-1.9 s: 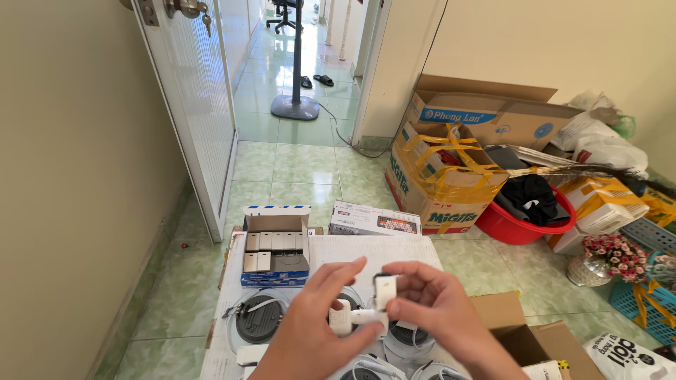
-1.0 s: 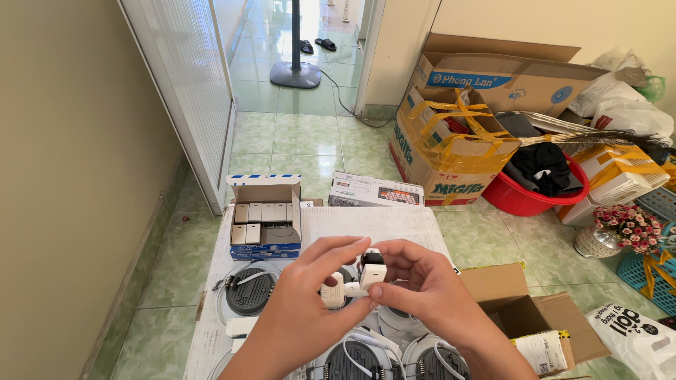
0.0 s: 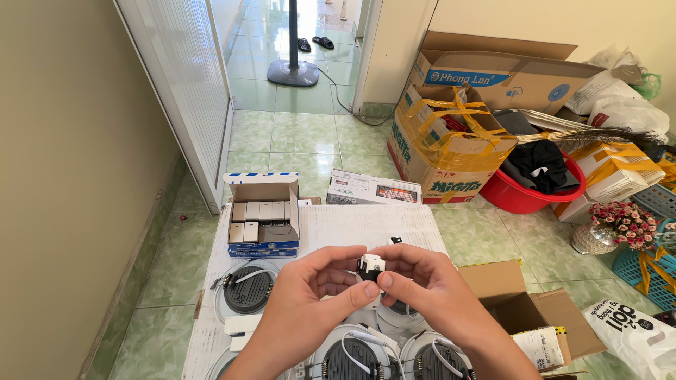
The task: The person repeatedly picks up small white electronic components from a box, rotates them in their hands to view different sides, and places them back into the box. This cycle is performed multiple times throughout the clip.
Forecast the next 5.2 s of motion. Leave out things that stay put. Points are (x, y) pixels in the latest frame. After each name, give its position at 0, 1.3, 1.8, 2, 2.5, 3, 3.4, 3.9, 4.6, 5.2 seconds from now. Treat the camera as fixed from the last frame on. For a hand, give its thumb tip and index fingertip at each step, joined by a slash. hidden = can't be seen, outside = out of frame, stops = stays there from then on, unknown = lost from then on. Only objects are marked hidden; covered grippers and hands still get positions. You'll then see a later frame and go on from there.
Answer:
left hand: (376, 289)/(369, 256) (375, 294)/(365, 247) (368, 282)/(363, 248) (367, 285)/(363, 250) (368, 287)/(365, 245) (367, 286)/(363, 248) (367, 286)/(367, 254) (365, 280)/(362, 259) (358, 272)/(363, 252) (369, 285)/(360, 253)
right hand: (381, 276)/(366, 255) (378, 279)/(373, 253) (366, 289)/(369, 254) (374, 290)/(371, 250) (374, 290)/(369, 253) (367, 295)/(369, 249) (367, 295)/(369, 250) (362, 293)/(363, 254) (361, 297)/(370, 250) (364, 289)/(366, 248)

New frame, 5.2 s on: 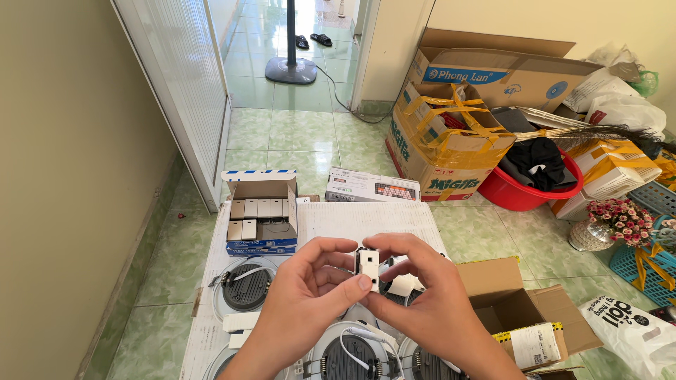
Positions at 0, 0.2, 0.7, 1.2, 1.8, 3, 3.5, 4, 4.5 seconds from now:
white and black switch module: (368, 269) (368, 269) (369, 270) (367, 270) (367, 272) (361, 281) (365, 273) (358, 278) (351, 284)
left hand: (367, 283)/(358, 251) (367, 283)/(359, 252) (362, 278)/(363, 258) (365, 281)/(360, 259) (362, 278)/(364, 257) (353, 264)/(360, 276) (366, 286)/(362, 267) (354, 273)/(356, 275) (353, 299)/(345, 277)
right hand: (363, 287)/(365, 246) (368, 290)/(364, 250) (362, 290)/(369, 248) (362, 290)/(367, 246) (359, 294)/(362, 247) (358, 302)/(354, 263) (363, 294)/(361, 255) (347, 303)/(353, 259) (355, 308)/(344, 266)

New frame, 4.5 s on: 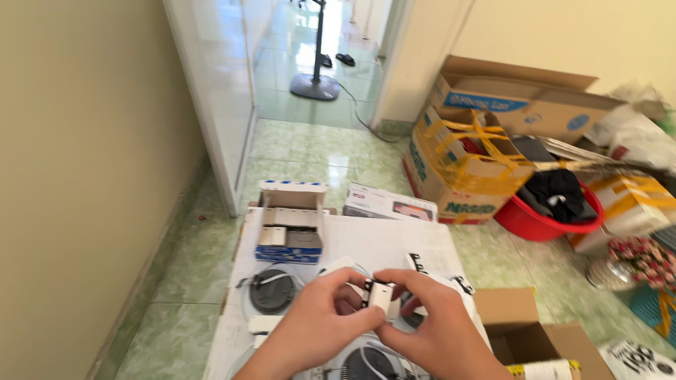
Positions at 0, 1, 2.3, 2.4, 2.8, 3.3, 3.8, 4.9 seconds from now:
white and black switch module: (378, 297) (297, 229) (290, 238) stops
white and black switch module: (461, 286) hidden (466, 284) (464, 285) (452, 263) (406, 274) (392, 272) (397, 270)
left hand: (379, 311)/(371, 289) (253, 245)/(241, 237) (285, 271)/(261, 299) (297, 276)/(269, 303) (346, 302)/(330, 317) (395, 314)/(411, 261) (383, 283)/(390, 245) (387, 282)/(392, 245)
right hand: (380, 320)/(371, 279) (301, 247)/(300, 227) (470, 312)/(452, 275) (468, 302)/(451, 276) (454, 284)/(457, 255) (394, 301)/(416, 267) (403, 295)/(402, 271) (397, 290)/(405, 281)

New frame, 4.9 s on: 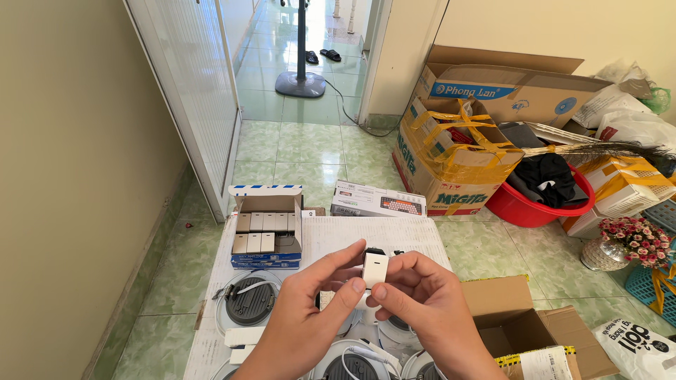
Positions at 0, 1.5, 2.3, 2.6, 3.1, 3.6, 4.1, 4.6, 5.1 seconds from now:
white and black switch module: (375, 268) (378, 277) (377, 276) (378, 274) (373, 273) (376, 272) (371, 279) stops
left hand: (360, 282)/(365, 243) (368, 294)/(366, 257) (376, 302)/(369, 258) (366, 290)/(367, 260) (370, 295)/(365, 256) (374, 300)/(369, 254) (367, 294)/(360, 257) (368, 297)/(365, 263) (367, 293)/(361, 266)
right hand: (374, 289)/(384, 280) (373, 302)/(379, 257) (377, 293)/(374, 263) (372, 296)/(376, 259) (385, 286)/(372, 257) (378, 292)/(376, 261) (367, 305)/(375, 260) stops

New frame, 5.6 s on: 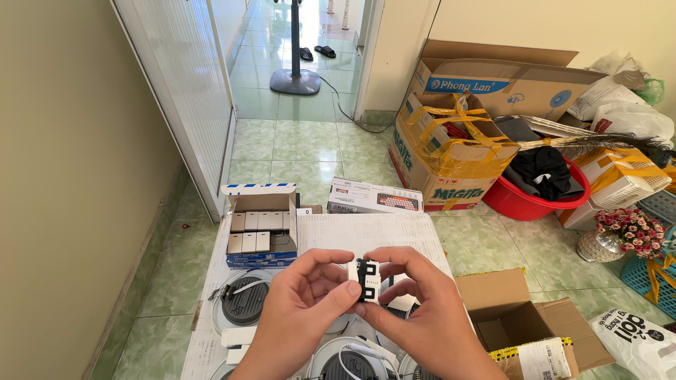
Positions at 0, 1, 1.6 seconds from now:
left hand: (356, 286)/(356, 262) (362, 291)/(356, 263) (361, 289)/(363, 274)

